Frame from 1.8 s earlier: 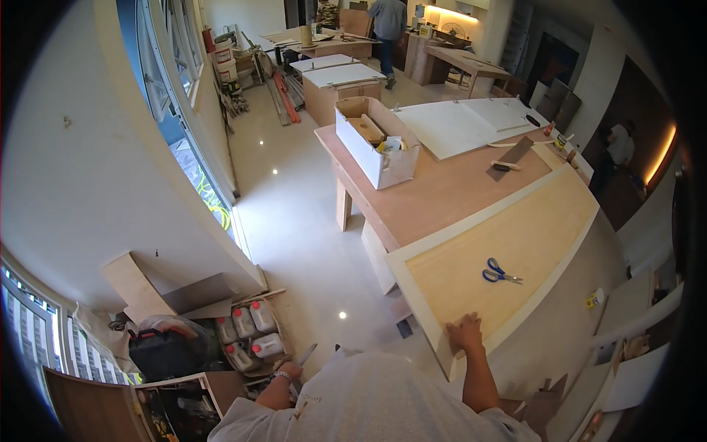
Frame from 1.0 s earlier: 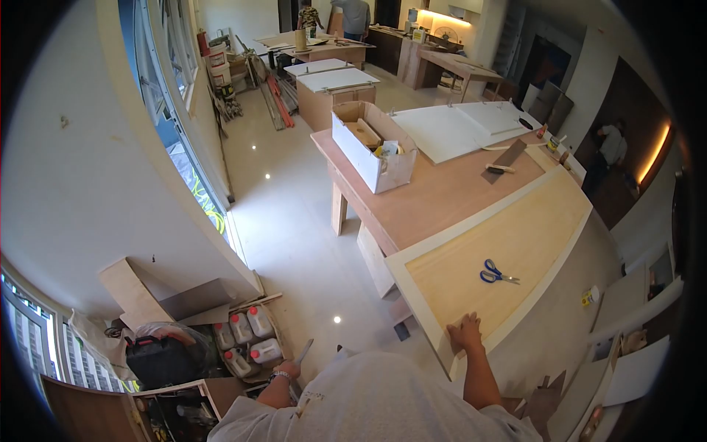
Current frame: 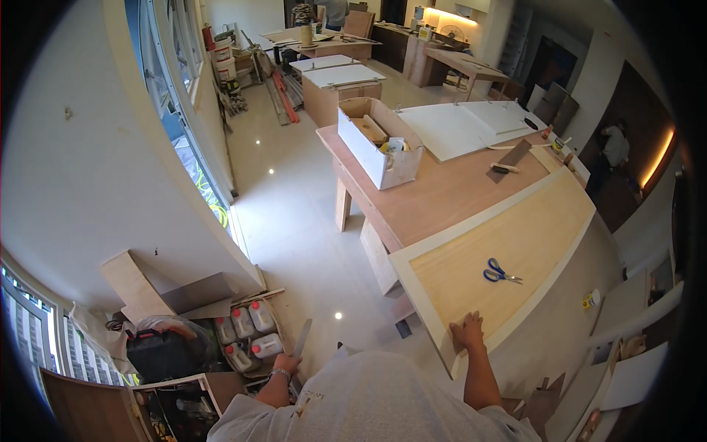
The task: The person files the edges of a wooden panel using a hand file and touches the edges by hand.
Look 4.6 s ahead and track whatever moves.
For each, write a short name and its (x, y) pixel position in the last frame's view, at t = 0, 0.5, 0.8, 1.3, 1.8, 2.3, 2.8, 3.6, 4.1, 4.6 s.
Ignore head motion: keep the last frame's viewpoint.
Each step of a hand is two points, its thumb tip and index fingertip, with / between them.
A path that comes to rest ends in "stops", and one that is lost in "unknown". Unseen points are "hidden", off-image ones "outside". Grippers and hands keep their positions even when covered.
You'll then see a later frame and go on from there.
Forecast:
metal hand file with black and yellow handle: (297, 350) (301, 345) (307, 341) (319, 314) (349, 349) (375, 329) (394, 304) (393, 306) (395, 301) (407, 306)
left hand: (302, 360)/(296, 362) (302, 353)/(300, 357) (310, 347)/(308, 348) (326, 324)/(318, 318) (359, 359)/(346, 351) (376, 340)/(369, 326) (392, 315)/(393, 300) (392, 314)/(396, 301) (397, 313)/(397, 299) (400, 315)/(408, 302)
right hand: (449, 327)/(470, 314) (449, 326)/(470, 314) (449, 326)/(470, 314) (450, 327)/(470, 313) (438, 331)/(448, 312) (424, 303)/(426, 293) (464, 313)/(467, 300) stops

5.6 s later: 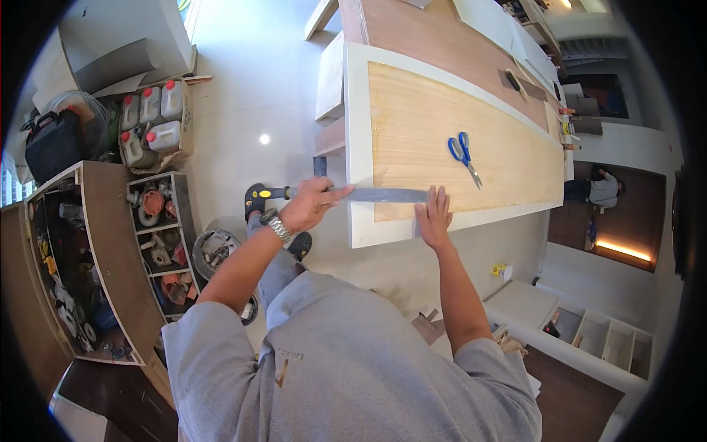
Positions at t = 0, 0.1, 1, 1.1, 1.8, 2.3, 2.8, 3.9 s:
metal hand file with black and yellow handle: (342, 193) (327, 184) (332, 232) (345, 240) (343, 244) (317, 214) (331, 207) (324, 135)
left hand: (333, 200)/(352, 187) (317, 195)/(328, 179) (323, 246)/(333, 229) (334, 251)/(345, 235) (333, 254)/(343, 237) (312, 230)/(321, 211) (323, 223)/(334, 206) (314, 146)/(330, 130)

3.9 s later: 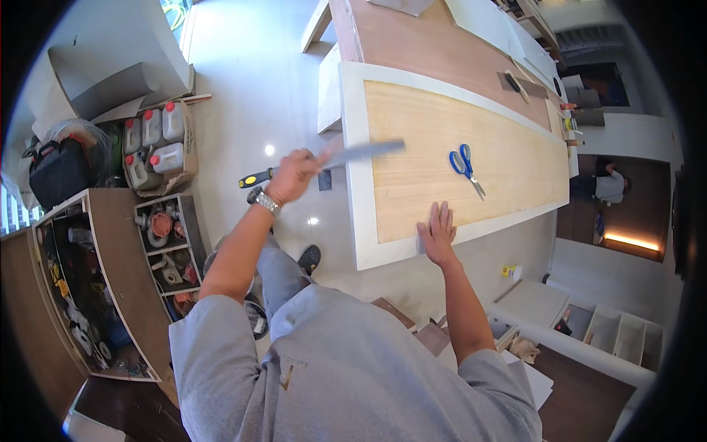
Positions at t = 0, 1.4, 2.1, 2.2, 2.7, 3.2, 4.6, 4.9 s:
metal hand file with black and yellow handle: (324, 160) (334, 186) (322, 266) (289, 266) (247, 294) (314, 268) (328, 241) (331, 252)
left hand: (315, 171)/(329, 155) (327, 195)/(347, 183) (312, 279)/(321, 262) (287, 285)/(286, 266) (252, 311)/(242, 296) (316, 276)/(313, 257) (329, 253)/(331, 236) (329, 261)/(336, 246)
right hand: (418, 225)/(435, 203) (417, 225)/(435, 203) (401, 250)/(404, 226) (370, 277)/(367, 252) (374, 280)/(357, 264) (375, 282)/(358, 270) unknown

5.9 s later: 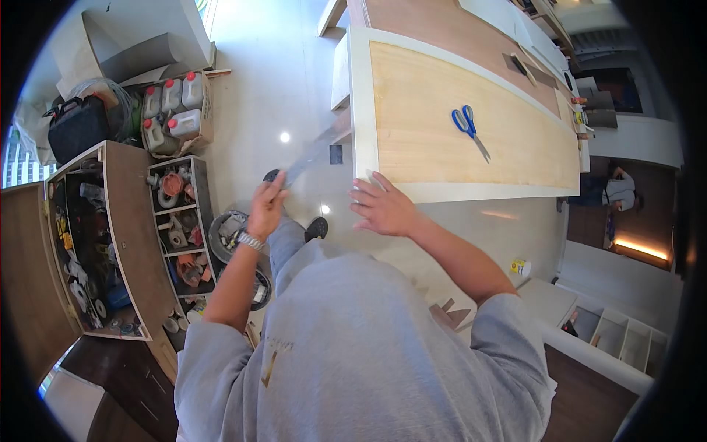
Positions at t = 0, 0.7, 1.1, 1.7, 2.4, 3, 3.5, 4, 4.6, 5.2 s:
metal hand file with black and yellow handle: (287, 178) (239, 221) (227, 199) (236, 183) (312, 127) (218, 180) (229, 165) (230, 173) (233, 196) (251, 225)
left hand: (285, 194)/(284, 173) (239, 241)/(232, 223) (228, 214)/(221, 195) (239, 195)/(232, 175) (314, 139)/(311, 120) (222, 193)/(215, 179) (230, 178)/(223, 164) (231, 185)/(224, 169) (237, 207)/(228, 190) (256, 237)/(246, 217)
right hand: (359, 226)/(352, 204) (357, 110)/(351, 90) (349, 69)/(356, 49) (354, 109)/(362, 83) (352, 113)/(367, 94) (349, 52)/(360, 63) (347, 48)/(360, 58) (349, 69)/(364, 62) (353, 156)/(362, 132) (347, 215)/(363, 177)

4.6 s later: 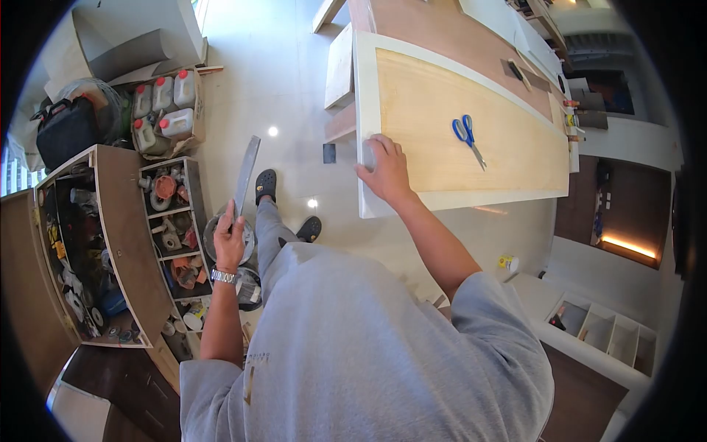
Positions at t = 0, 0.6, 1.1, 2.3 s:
metal hand file with black and yellow handle: (236, 207) (257, 237) (247, 224) (286, 82)
left hand: (241, 218)/(231, 200) (262, 249)/(252, 229) (254, 239)/(244, 221) (284, 91)/(287, 82)
right hand: (359, 168)/(368, 144) (353, 227)/(368, 189) (349, 154)/(367, 124) (384, 150)/(399, 135)

